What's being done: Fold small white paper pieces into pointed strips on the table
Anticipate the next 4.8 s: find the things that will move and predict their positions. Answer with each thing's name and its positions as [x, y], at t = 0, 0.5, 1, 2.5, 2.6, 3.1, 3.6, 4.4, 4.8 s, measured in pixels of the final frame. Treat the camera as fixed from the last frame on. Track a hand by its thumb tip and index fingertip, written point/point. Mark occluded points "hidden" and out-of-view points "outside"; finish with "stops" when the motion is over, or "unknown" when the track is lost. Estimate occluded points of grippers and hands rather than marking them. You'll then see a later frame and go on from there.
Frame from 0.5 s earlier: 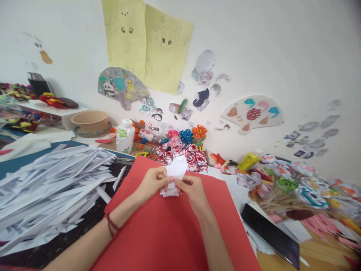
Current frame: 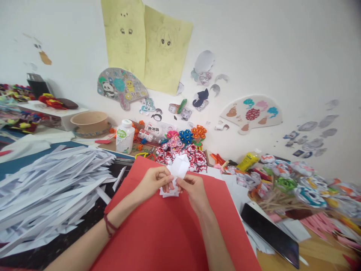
white paper piece with pointed ends: [179, 167] [180, 167] [180, 167] [182, 167] [182, 167] [182, 169] [178, 181] [169, 187] [166, 184]
left hand: [174, 177]/[170, 181] [174, 175]/[172, 181] [175, 175]/[171, 182] [177, 181]/[172, 188] [176, 180]/[172, 188] [176, 180]/[171, 187] [168, 174]/[165, 182] [169, 176]/[168, 179] [168, 175]/[169, 178]
right hand: [178, 179]/[177, 184] [178, 178]/[176, 182] [178, 177]/[176, 182] [179, 177]/[179, 180] [179, 177]/[179, 181] [179, 177]/[178, 180] [184, 175]/[182, 175] [176, 179]/[175, 183] [174, 180]/[173, 186]

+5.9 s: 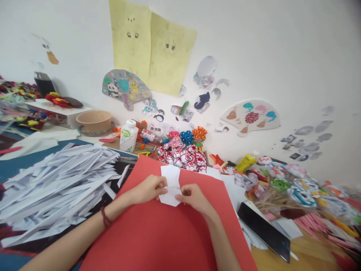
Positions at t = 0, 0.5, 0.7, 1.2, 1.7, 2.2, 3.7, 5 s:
white paper piece with pointed ends: [170, 196] [164, 213] [165, 215] [164, 216] [170, 193] [168, 191] [169, 194] [167, 195]
stack of small white papers: [170, 176] [167, 175] [166, 174] [187, 180] [194, 182] [200, 189] stops
left hand: [169, 191]/[165, 192] [162, 203]/[160, 204] [161, 205]/[163, 205] [161, 206]/[164, 206] [165, 187]/[163, 191] [164, 184]/[164, 185] [165, 192]/[167, 192] [156, 193]/[164, 188]
right hand: [176, 196]/[180, 201] [162, 180]/[168, 166] [163, 178]/[166, 166] [186, 183]/[186, 173] [188, 181]/[191, 171] [175, 187]/[177, 190] [177, 190]/[172, 191] [185, 198]/[172, 195]

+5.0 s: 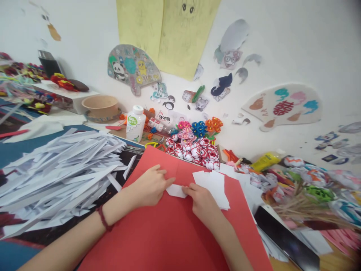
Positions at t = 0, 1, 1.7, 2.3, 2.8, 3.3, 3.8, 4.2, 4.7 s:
left hand: [165, 188]/[174, 184] [174, 184]/[170, 188] [170, 184]/[169, 188] [169, 186]/[182, 190] [166, 186]/[173, 193] [164, 185]/[163, 192] [177, 183]/[176, 184] [176, 185]/[174, 182] [177, 185]/[175, 185]
right hand: [196, 196]/[182, 191] [188, 190]/[186, 194] [187, 189]/[187, 194] [188, 191]/[191, 189] [190, 193]/[192, 190] [191, 193]/[187, 185] [188, 187]/[184, 186] [186, 188]/[184, 187] [186, 188]/[184, 191]

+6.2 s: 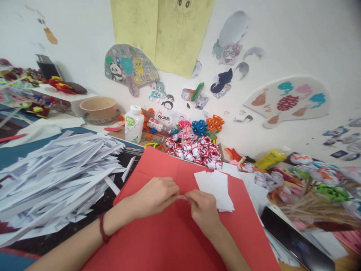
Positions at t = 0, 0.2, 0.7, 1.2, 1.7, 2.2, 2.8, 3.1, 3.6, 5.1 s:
white paper piece with pointed ends: [181, 197] [185, 194] [187, 191] hidden hidden hidden hidden hidden hidden hidden
rectangular white paper piece: hidden hidden hidden hidden hidden [203, 190] [193, 183] [192, 183] [202, 180] [192, 198]
left hand: [181, 196]/[175, 200] [179, 193]/[173, 197] [180, 191]/[176, 190] [74, 142]/[70, 130] [185, 194]/[181, 198] [185, 192]/[184, 195] [190, 178]/[187, 178] [186, 181]/[188, 177] [186, 190]/[202, 182] [195, 188]/[192, 196]
right hand: [191, 195]/[184, 201] [195, 192]/[188, 197] [201, 188]/[196, 194] [199, 187]/[196, 187] [208, 187]/[211, 183] [207, 184]/[211, 184] [199, 182]/[201, 190] [197, 183]/[194, 193] [203, 182]/[196, 187] [199, 185]/[200, 196]

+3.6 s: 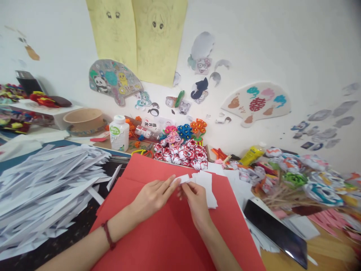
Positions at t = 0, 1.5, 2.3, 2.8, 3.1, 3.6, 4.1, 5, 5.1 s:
rectangular white paper piece: [182, 180] [172, 198] [167, 206] [166, 209] [167, 209] [175, 203] [186, 193] [174, 194] [170, 194]
left hand: [168, 191]/[181, 182] [175, 188]/[174, 196] [171, 184]/[171, 189] [172, 184]/[169, 192] [172, 185]/[169, 194] [177, 189]/[172, 199] [181, 196]/[176, 207] [172, 183]/[171, 186] [170, 181]/[168, 187]
right hand: [183, 182]/[178, 188] [178, 185]/[180, 196] [171, 191]/[176, 202] [172, 191]/[176, 203] [174, 190]/[179, 202] [182, 184]/[183, 196] [195, 177]/[194, 188] [175, 188]/[173, 181] [175, 187]/[171, 183]

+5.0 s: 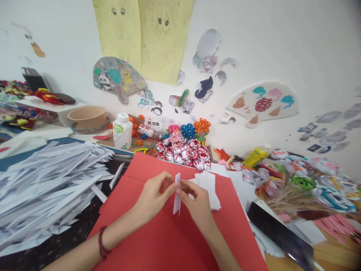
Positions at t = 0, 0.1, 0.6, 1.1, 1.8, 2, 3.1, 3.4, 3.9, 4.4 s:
rectangular white paper piece: [177, 194] [174, 194] [174, 198] [175, 199] [178, 205] [178, 208] [180, 210] [180, 172] [182, 173] [181, 175]
left hand: [176, 183]/[174, 186] [174, 181]/[171, 187] [170, 186]/[173, 183] [173, 179]/[172, 181] [174, 183]/[173, 189] [174, 183]/[173, 187] [175, 187]/[171, 194] [171, 175]/[168, 180] [177, 187]/[173, 193] [172, 195]/[175, 193]
right hand: [179, 188]/[176, 181] [179, 187]/[174, 183] [175, 189]/[171, 185] [177, 190]/[174, 194] [177, 189]/[180, 199] [177, 190]/[182, 202] [176, 192]/[174, 194] [180, 185]/[181, 180] [183, 182]/[182, 191] [183, 183]/[181, 193]

